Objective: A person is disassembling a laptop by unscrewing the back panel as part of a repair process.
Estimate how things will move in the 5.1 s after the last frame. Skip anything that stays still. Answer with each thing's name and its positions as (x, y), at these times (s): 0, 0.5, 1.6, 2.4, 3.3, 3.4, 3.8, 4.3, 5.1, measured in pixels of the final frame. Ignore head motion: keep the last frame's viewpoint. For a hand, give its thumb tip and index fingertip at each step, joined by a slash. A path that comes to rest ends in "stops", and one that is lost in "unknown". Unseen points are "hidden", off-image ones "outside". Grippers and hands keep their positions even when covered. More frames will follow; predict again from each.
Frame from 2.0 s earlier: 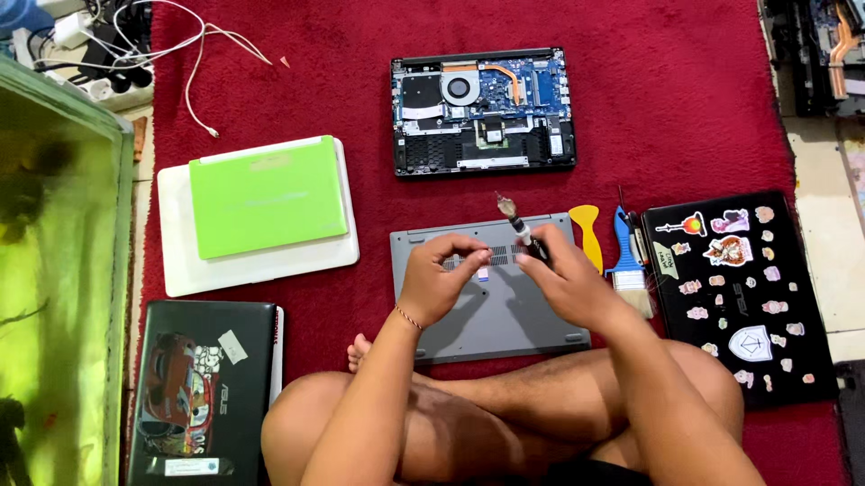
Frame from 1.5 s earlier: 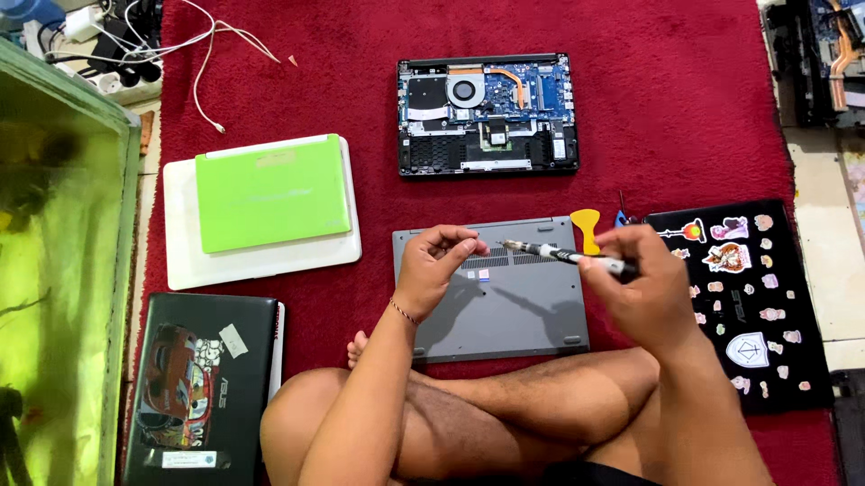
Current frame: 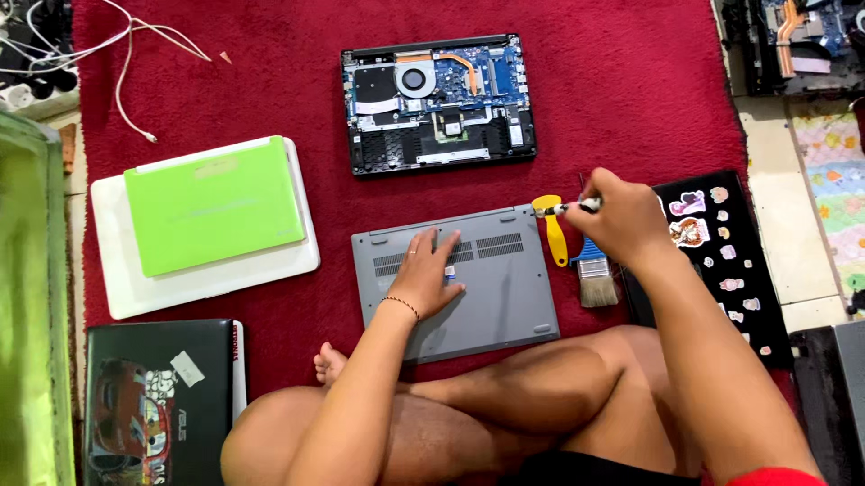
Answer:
black and white precision screwdriver: (568, 208) (557, 198) (546, 189) (538, 196) stops
right hand: (572, 208)/(588, 201) (557, 200)/(572, 192) (540, 192)/(563, 181) (536, 187)/(555, 173) (538, 187)/(563, 183) (538, 190)/(561, 179) (539, 185)/(566, 180) (541, 186)/(568, 180) (534, 191)/(560, 174)

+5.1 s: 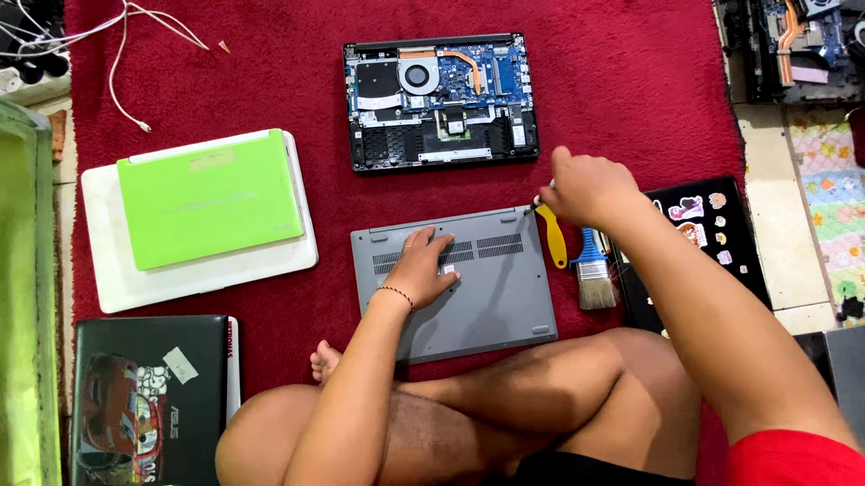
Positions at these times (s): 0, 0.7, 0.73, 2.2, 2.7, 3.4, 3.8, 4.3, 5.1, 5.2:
black and white precision screwdriver: (542, 196) (544, 195) (544, 194) (692, 300) (677, 287) (483, 324) (495, 249) (511, 252) stops
left hand: (454, 279)/(451, 239) (456, 278)/(450, 238) (456, 278)/(450, 239) (643, 298)/(647, 295) (635, 302)/(643, 296) (481, 304)/(486, 305) (425, 255)/(432, 262) (435, 251)/(439, 246) (438, 255)/(444, 251) (439, 256)/(445, 253)
right hand: (538, 191)/(564, 175) (542, 197)/(560, 180) (540, 196)/(559, 179) (684, 306)/(687, 300) (679, 298)/(678, 293) (484, 323)/(496, 312) (504, 281)/(502, 250) (535, 245)/(536, 241) (527, 249)/(538, 247) (528, 249)/(539, 247)

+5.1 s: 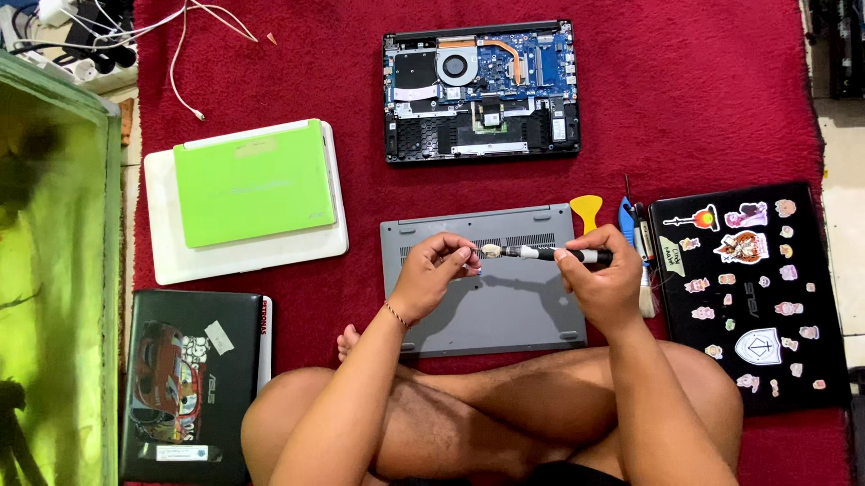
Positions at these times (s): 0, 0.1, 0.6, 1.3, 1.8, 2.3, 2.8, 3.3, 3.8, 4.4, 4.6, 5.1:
black and white precision screwdriver: (543, 252) (543, 254) (523, 226) (489, 213) (467, 217) hidden hidden hidden (457, 219) (466, 217) stops
left hand: (466, 250)/(474, 246) (468, 251)/(474, 248) (462, 245)/(457, 222) (476, 276)/(467, 237) (477, 275)/(469, 239) (471, 225)/(452, 183) (480, 221)/(446, 160) (485, 223)/(439, 157) (472, 224)/(439, 160) (479, 229)/(457, 170) (486, 236)/(457, 178) (470, 251)/(457, 212)
right hand: (559, 249)/(571, 248) (561, 250)/(572, 248) (533, 224)/(540, 220) (491, 210)/(497, 204) (471, 214)/(488, 204) (459, 212)/(476, 194) (481, 207)/(488, 191) (472, 204)/(483, 190) (469, 211)/(476, 195) (469, 205)/(489, 195) (472, 205)/(488, 195) (459, 210)/(479, 190)

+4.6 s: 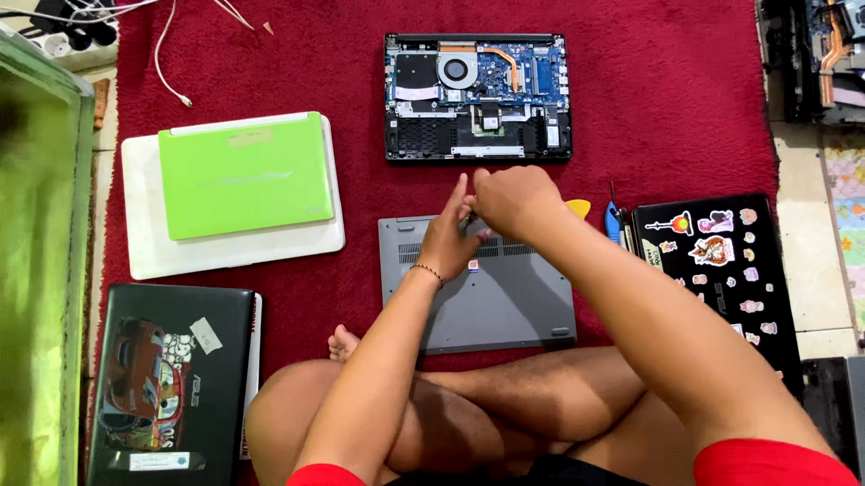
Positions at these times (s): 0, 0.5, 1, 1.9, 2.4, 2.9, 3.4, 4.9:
black and white precision screwdriver: (470, 213) (472, 216) (475, 214) (475, 213) (514, 216) (789, 326) (763, 317) (553, 280)
left hand: (488, 233)/(462, 175) (467, 249)/(455, 210) (478, 267)/(455, 211) (476, 268)/(456, 211) (482, 271)/(470, 214) (587, 295)/(591, 284) (666, 303)/(671, 294) (469, 265)/(467, 255)
right hand: (479, 201)/(493, 192) (468, 205)/(486, 188) (479, 201)/(493, 185) (476, 197)/(490, 188) (518, 226)/(521, 215) (795, 342)/(807, 334) (769, 331)/(774, 332) (568, 281)/(582, 278)

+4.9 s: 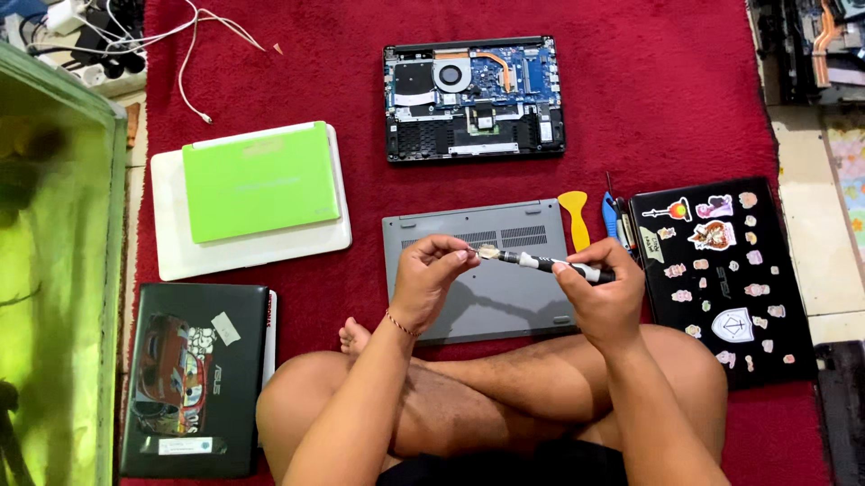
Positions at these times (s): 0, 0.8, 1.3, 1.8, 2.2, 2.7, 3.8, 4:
black and white precision screwdriver: (543, 263) (550, 268) (554, 269) (550, 277) (571, 267) (603, 257) (579, 258) (581, 257)
left hand: (465, 253)/(463, 245) (471, 258)/(470, 249) (475, 263)/(474, 253) (484, 275)/(483, 264) (493, 278)/(486, 232) (485, 317)/(480, 259) stops
right hand: (558, 263)/(571, 259) (564, 264)/(577, 263) (566, 266)/(578, 266) (564, 279)/(577, 271) (582, 271)/(596, 261) (604, 261)/(625, 249) (582, 251)/(611, 247) (578, 250)/(598, 239)

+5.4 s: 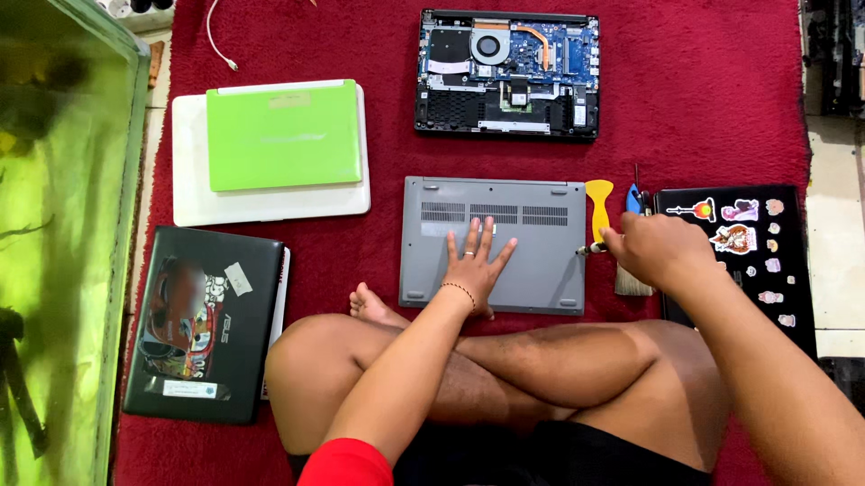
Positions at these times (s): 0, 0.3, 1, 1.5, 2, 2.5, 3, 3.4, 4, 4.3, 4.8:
black and white precision screwdriver: (601, 246) (611, 243) (607, 245) (612, 241) (614, 244) (609, 255) (809, 331) (854, 371) (843, 355) (742, 292) (520, 245)
right hand: (606, 233)/(631, 238) (610, 242)/(631, 235) (610, 234)/(632, 234) (606, 242)/(635, 233) (614, 250)/(629, 240) (610, 256)/(628, 258) (808, 352)/(800, 352) (863, 390)/(858, 392) (860, 373)/(850, 376) (753, 301)/(765, 300) (539, 249)/(551, 240)

